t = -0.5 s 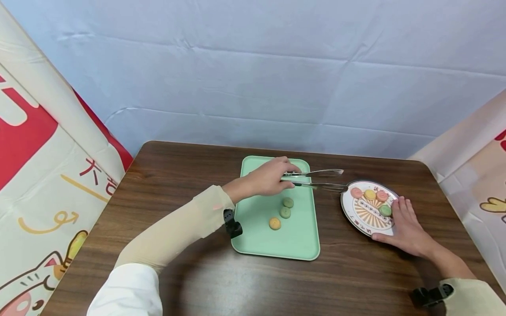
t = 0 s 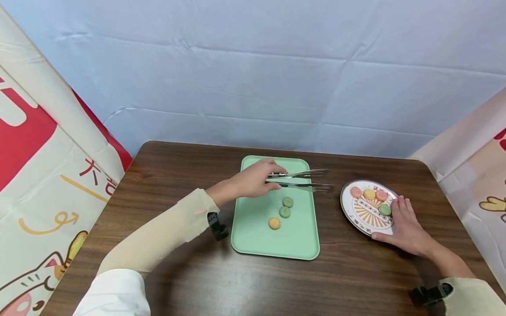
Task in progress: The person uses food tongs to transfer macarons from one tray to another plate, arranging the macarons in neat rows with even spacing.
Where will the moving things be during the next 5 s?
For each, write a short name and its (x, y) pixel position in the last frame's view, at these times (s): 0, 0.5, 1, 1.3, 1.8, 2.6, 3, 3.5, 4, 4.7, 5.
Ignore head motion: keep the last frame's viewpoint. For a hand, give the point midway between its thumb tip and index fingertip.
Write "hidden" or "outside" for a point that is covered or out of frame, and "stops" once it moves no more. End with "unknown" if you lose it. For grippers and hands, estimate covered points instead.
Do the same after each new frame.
metal food tongs: (285, 180) (279, 184) (267, 191) (260, 195) (252, 203) (239, 210) (237, 215) stops
left hand: (290, 181) (283, 185) (271, 192) (265, 195) (257, 203) (246, 210) (244, 215) (244, 217) stops

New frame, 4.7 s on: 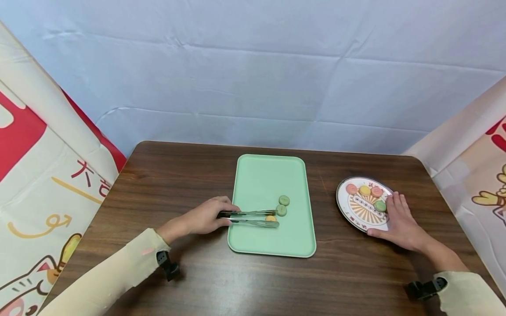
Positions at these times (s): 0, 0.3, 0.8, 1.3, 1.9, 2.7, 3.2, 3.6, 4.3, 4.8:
metal food tongs: (236, 218) (236, 217) (235, 217) (237, 215) (240, 212) (250, 206) (256, 203) (261, 201) (268, 199) (279, 198)
yellow macaron: (270, 220) (271, 219) (271, 218) (272, 216) (276, 213) (286, 208) (292, 205) (298, 204) (307, 201) (317, 200)
left hand: (243, 217) (243, 218) (243, 216) (244, 215) (248, 212) (256, 207) (262, 203) (267, 202) (277, 200) (288, 199)

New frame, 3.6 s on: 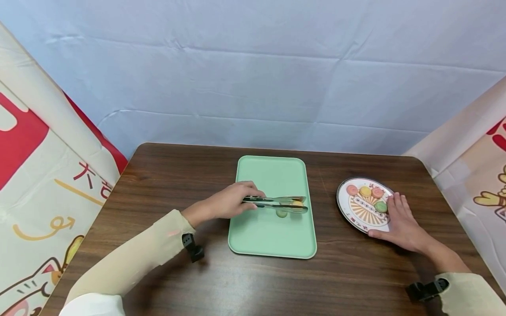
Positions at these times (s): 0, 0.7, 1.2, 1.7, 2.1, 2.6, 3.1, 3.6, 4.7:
metal food tongs: (262, 202) (268, 200) (280, 199) (293, 197) (301, 196) (313, 196) (325, 196) (333, 196) (339, 197)
yellow macaron: (298, 205) (307, 202) (318, 201) (328, 200) (336, 200) (348, 199) (360, 199) (366, 199) (367, 201)
left hand: (268, 203) (277, 201) (288, 199) (299, 198) (306, 198) (318, 197) (329, 196) (337, 196) (343, 197)

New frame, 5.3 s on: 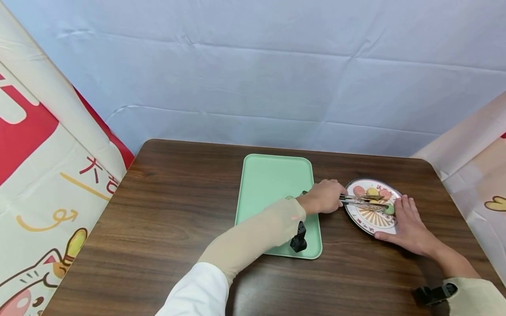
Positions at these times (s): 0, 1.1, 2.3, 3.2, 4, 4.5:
metal food tongs: (348, 199) (350, 202) (351, 200) (348, 199) (341, 195) (332, 193)
left hand: (351, 198) (353, 201) (356, 199) (352, 198) (342, 194) (334, 193)

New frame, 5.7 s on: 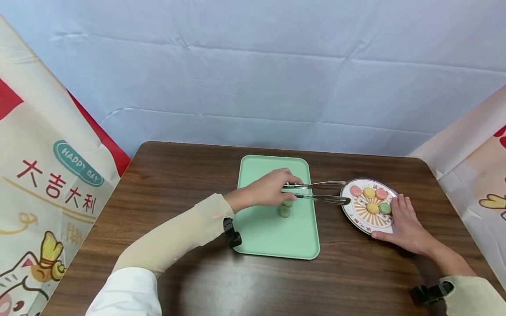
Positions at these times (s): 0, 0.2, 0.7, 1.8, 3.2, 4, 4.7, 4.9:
metal food tongs: (302, 190) (297, 190) (286, 190) (268, 198) (243, 205) (241, 209) (250, 210) (252, 211)
left hand: (306, 192) (301, 190) (292, 191) (274, 198) (246, 207) (247, 210) (256, 211) (258, 211)

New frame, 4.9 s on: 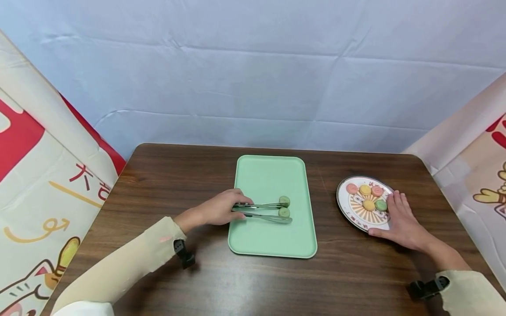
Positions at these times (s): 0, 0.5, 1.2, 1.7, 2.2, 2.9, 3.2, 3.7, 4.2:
metal food tongs: (249, 211) (251, 212) (252, 213) (252, 213) (253, 211) (258, 206) (264, 205) (270, 205) (280, 202)
green macaron: (284, 212) (284, 214) (286, 214) (286, 214) (287, 212) (294, 208) (300, 207) (307, 207) (317, 203)
left hand: (255, 211) (258, 212) (259, 213) (259, 213) (259, 211) (265, 207) (270, 206) (278, 205) (287, 202)

